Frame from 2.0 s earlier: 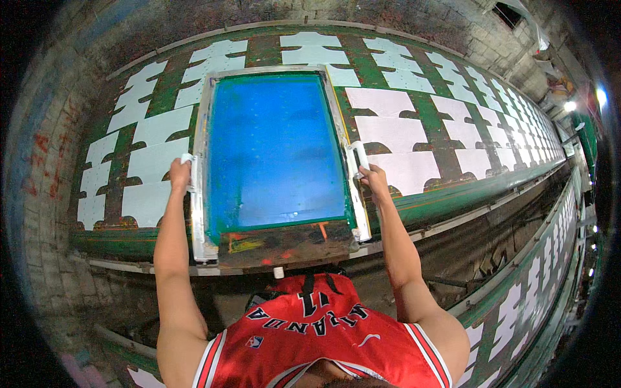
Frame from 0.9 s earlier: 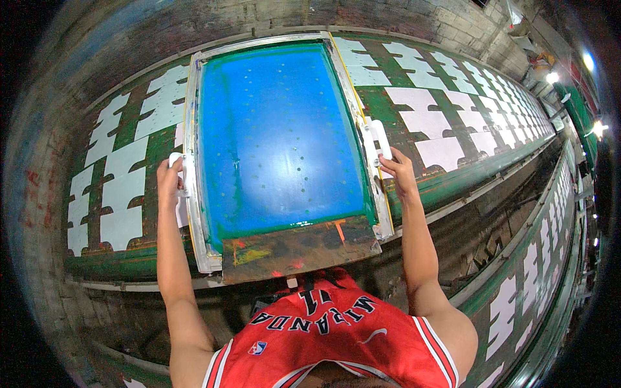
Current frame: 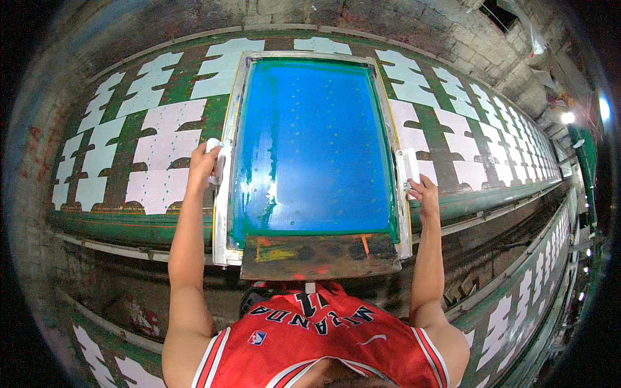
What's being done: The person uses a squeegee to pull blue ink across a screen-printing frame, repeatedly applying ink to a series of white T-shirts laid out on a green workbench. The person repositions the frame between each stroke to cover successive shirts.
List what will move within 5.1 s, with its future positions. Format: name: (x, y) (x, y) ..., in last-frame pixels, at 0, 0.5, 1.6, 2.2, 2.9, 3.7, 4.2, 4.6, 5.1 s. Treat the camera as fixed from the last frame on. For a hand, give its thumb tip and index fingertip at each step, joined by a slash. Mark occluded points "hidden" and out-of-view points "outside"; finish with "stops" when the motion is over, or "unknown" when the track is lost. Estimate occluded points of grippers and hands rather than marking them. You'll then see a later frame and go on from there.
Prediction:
blue mesh screen-printing frame: (313, 147) (306, 151) (385, 136) (394, 139) (400, 142) (407, 146) (402, 150) (395, 151) (400, 154)
paint-stained wooden squeegee: (320, 257) (324, 258) (392, 223) (398, 222) (402, 224) (411, 223) (406, 224) (406, 226) (406, 210)
left hand: (218, 147)/(217, 145) (212, 161)/(210, 159) (299, 131)/(293, 130) (315, 146)/(307, 139) (321, 149)/(315, 142) (336, 152)/(332, 145) (331, 154)/(324, 148) (334, 157)/(328, 144) (337, 158)/(334, 140)
right hand: (411, 179)/(412, 173) (403, 174)/(401, 168) (446, 158)/(442, 156) (448, 165)/(444, 164) (453, 170)/(448, 169) (457, 169)/(454, 170) (453, 171)/(450, 171) (441, 232)/(434, 210) (429, 211)/(426, 205)

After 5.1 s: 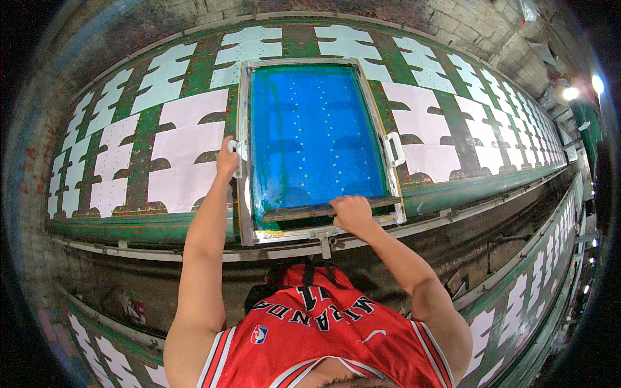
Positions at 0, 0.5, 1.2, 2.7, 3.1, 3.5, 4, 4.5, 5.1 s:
blue mesh screen-printing frame: (316, 143) (315, 145) (311, 139) (313, 138) (315, 139) (316, 141) (316, 137) (340, 121) (399, 143)
paint-stained wooden squeegee: (330, 209) (336, 224) (320, 124) (320, 136) (330, 219) (326, 231) (325, 231) (345, 227) (370, 244)
left hand: (233, 156)/(231, 137) (235, 151)/(233, 138) (234, 157)/(232, 142) (233, 158)/(231, 142) (232, 155)/(230, 138) (231, 155)/(225, 141) (227, 155)/(225, 156) (230, 136)/(231, 136) (289, 117)/(287, 120)
right hand: (339, 214)/(337, 207) (345, 233)/(344, 220) (324, 126)/(325, 119) (325, 132)/(327, 128) (335, 223)/(335, 213) (339, 244)/(334, 228) (391, 161)/(394, 157) (419, 153)/(416, 147) (459, 195)/(458, 187)

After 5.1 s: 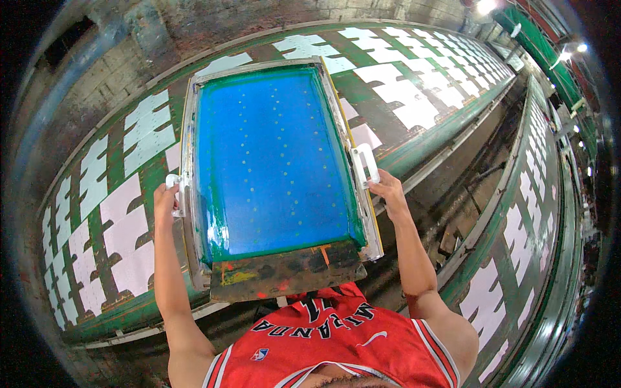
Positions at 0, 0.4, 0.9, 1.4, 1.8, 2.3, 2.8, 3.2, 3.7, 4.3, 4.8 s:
blue mesh screen-printing frame: (275, 163) (341, 141) (395, 122) (372, 116) (354, 111) (367, 94) (396, 86) (400, 91) (403, 95) (402, 98) (394, 105)
paint-stained wooden squeegee: (288, 272) (344, 247) (405, 216) (390, 208) (381, 198) (404, 163) (428, 145) (430, 149) stops
left hand: (176, 185)/(176, 188) (233, 153)/(233, 155) (298, 139)/(296, 142) (274, 139)/(273, 142) (264, 141)/(263, 143) (298, 121)/(294, 124) (350, 108)/(346, 109) (358, 114)/(355, 115) (361, 117)/(361, 119) (361, 120)/(357, 122) (361, 121)/(353, 121)
right hand: (369, 182)/(369, 172) (423, 170)/(419, 164) (459, 147)/(456, 144) (440, 133)/(435, 128) (424, 117)/(421, 114) (423, 92)/(420, 90) (437, 90)/(433, 89) (440, 95)/(436, 95) (442, 96)/(438, 97) (441, 99)/(438, 99) (455, 142)/(447, 134)

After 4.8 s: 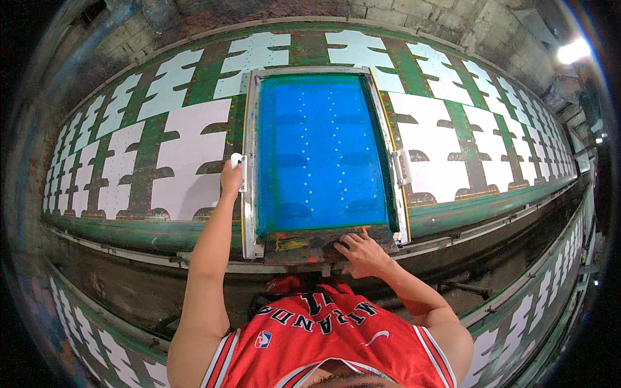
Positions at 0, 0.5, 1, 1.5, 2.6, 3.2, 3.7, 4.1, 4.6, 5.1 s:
blue mesh screen-printing frame: (321, 155) (320, 159) (318, 158) (319, 156) (314, 151) (320, 156) (322, 155) (324, 156) (325, 153) (358, 140)
paint-stained wooden squeegee: (330, 244) (333, 228) (326, 241) (316, 149) (323, 78) (337, 162) (334, 242) (333, 248) (333, 248) (382, 241)
left hand: (240, 165)/(235, 161) (243, 164)/(238, 150) (245, 159)/(239, 149) (236, 159)/(237, 156) (236, 166)/(232, 158) (237, 163)/(233, 153) (238, 161)/(233, 150) (241, 164)/(232, 149) (233, 166)/(228, 151) (246, 151)/(239, 138)
right hand: (349, 262)/(341, 242) (339, 238)/(337, 231) (326, 244)/(328, 237) (313, 153)/(316, 150) (327, 78)/(329, 76) (340, 164)/(340, 162) (336, 253)/(334, 238) (363, 244)/(359, 216) (400, 179)/(402, 179) (434, 168)/(432, 162)

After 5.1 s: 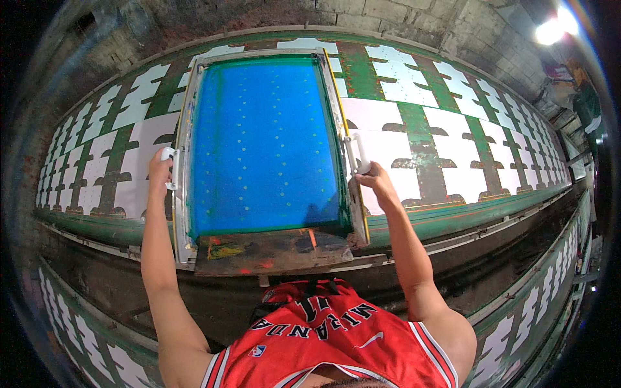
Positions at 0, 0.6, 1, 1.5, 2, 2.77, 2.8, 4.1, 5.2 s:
blue mesh screen-printing frame: (265, 147) (310, 176) (336, 190) (408, 178) (423, 175) (426, 163) (430, 161) (455, 155) (461, 158)
paint-stained wooden squeegee: (275, 251) (307, 291) (324, 298) (403, 278) (426, 268) (430, 255) (435, 252) (465, 225) (470, 223)
left hand: (171, 160)/(169, 149) (208, 172)/(204, 159) (231, 173)/(226, 159) (307, 162)/(296, 149) (335, 166)/(322, 155) (340, 150)/(332, 144) (346, 147)/(338, 142) (393, 161)/(387, 156) (405, 167)/(399, 163)
right hand: (357, 176)/(359, 170) (404, 218)/(405, 208) (423, 236)/(423, 224) (471, 220)/(469, 211) (481, 211)/(478, 204) (484, 197)/(481, 192) (486, 193)/(483, 188) (495, 177)/(489, 177) (493, 186)/(496, 179)

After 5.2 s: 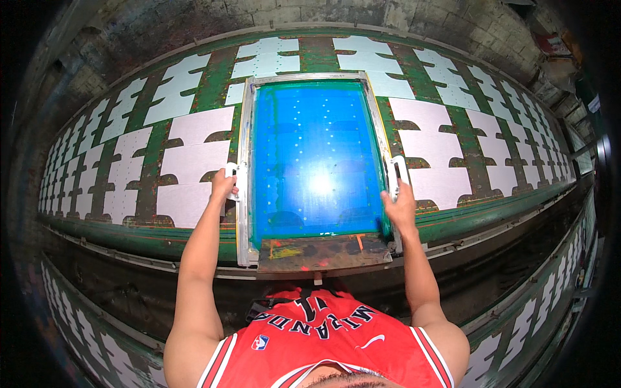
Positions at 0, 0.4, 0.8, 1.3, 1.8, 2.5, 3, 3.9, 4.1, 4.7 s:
paint-stained wooden squeegee: (325, 252) (325, 253) (327, 237) (336, 250) (335, 216) (317, 106) (312, 80) (323, 195) (323, 227) (322, 255)
left hand: (235, 177)/(234, 173) (236, 172)/(233, 161) (238, 170)/(237, 159) (239, 168)/(237, 157) (239, 170)/(236, 160) (235, 178)/(231, 167) (235, 180)/(231, 169) (236, 173)/(232, 160) stops
right hand: (381, 198)/(395, 186) (346, 274)/(333, 253) (327, 248)/(332, 240) (340, 258)/(343, 250) (339, 224)/(337, 215) (319, 107)/(318, 104) (316, 81)/(318, 78) (324, 197)/(327, 195) (323, 235)/(326, 228) (341, 262)/(336, 238)

